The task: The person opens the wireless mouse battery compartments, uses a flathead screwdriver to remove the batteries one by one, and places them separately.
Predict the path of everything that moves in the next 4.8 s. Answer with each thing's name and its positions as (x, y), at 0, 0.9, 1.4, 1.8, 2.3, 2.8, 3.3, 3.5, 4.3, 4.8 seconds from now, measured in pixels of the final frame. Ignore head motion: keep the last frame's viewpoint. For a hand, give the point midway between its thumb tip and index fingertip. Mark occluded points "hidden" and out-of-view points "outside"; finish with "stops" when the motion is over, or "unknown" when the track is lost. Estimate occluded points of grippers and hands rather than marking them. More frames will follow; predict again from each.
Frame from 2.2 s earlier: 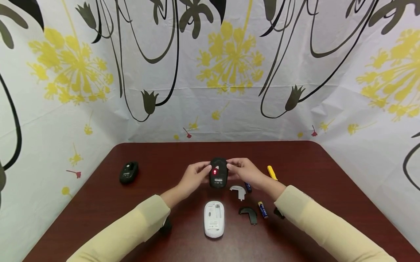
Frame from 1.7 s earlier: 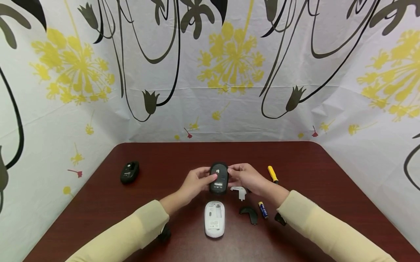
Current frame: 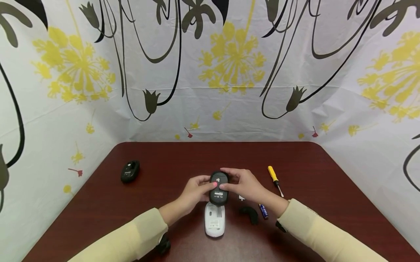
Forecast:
black curved battery cover: (220, 175) (220, 175) (220, 173) (219, 173) (221, 168) (230, 160) (230, 157) (230, 158) (228, 167) (228, 170)
right hand: (224, 178) (222, 176) (224, 174) (224, 175) (226, 168) (234, 158) (236, 158) (237, 159) (235, 165) (234, 170)

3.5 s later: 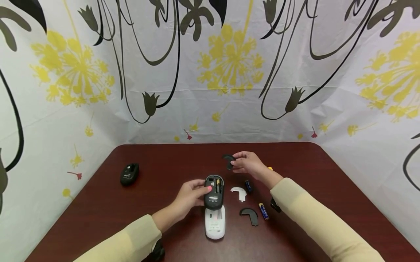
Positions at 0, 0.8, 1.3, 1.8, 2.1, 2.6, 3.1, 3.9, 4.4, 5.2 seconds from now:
black curved battery cover: (230, 159) (228, 168) (228, 171) stops
right hand: (236, 160) (235, 166) (234, 171) (235, 173) (236, 174) (236, 174) (236, 174) (240, 164) (254, 160) (277, 162)

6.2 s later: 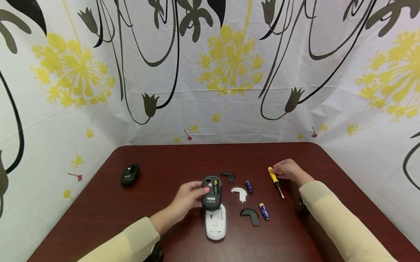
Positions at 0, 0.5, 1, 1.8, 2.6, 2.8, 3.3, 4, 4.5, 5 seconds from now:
yellow-handled flathead screwdriver: (276, 182) (275, 183) (277, 183) (274, 177) (262, 171) (257, 171) (248, 165) (243, 162) (238, 168) (232, 172)
right hand: (276, 170) (274, 172) (274, 171) (274, 162) (264, 155) (261, 154) (254, 147) (247, 148) (239, 157) (235, 162)

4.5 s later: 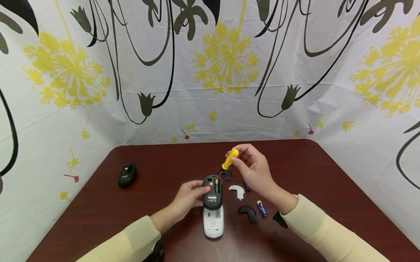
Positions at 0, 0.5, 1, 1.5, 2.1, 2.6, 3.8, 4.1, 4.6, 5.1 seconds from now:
yellow-handled flathead screwdriver: (226, 165) (224, 168) (221, 173) (217, 180) (225, 174) (227, 169) (219, 180) (217, 189) (223, 170) (225, 172)
right hand: (236, 155) (231, 160) (226, 170) (220, 181) (231, 157) (235, 152) (224, 180) (222, 189) (229, 164) (234, 153)

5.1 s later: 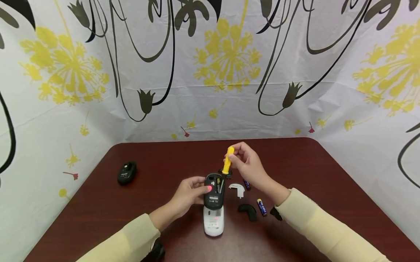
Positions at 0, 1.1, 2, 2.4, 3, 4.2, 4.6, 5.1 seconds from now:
black wireless mouse: (214, 191) (213, 192) (212, 190) (212, 191) (213, 194) (215, 198) (216, 199) (217, 201)
yellow-handled flathead screwdriver: (226, 170) (226, 164) (223, 169) (220, 177) (223, 166) (229, 164) (229, 166) (229, 170)
left hand: (214, 186) (214, 187) (213, 187) (213, 188) (214, 189) (216, 192) stops
right hand: (235, 151) (235, 153) (231, 165) (226, 176) (231, 155) (238, 150) (238, 153) (237, 157)

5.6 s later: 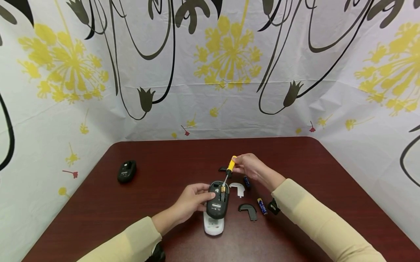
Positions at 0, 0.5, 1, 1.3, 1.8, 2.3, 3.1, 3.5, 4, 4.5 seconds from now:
yellow-handled flathead screwdriver: (229, 171) (228, 173) (231, 164) (233, 160) (228, 164) (231, 165) (231, 169) (231, 169) (232, 161) (249, 149)
right hand: (236, 159) (235, 162) (240, 152) (243, 145) (237, 149) (240, 150) (239, 158) (240, 157) (244, 149) (258, 134)

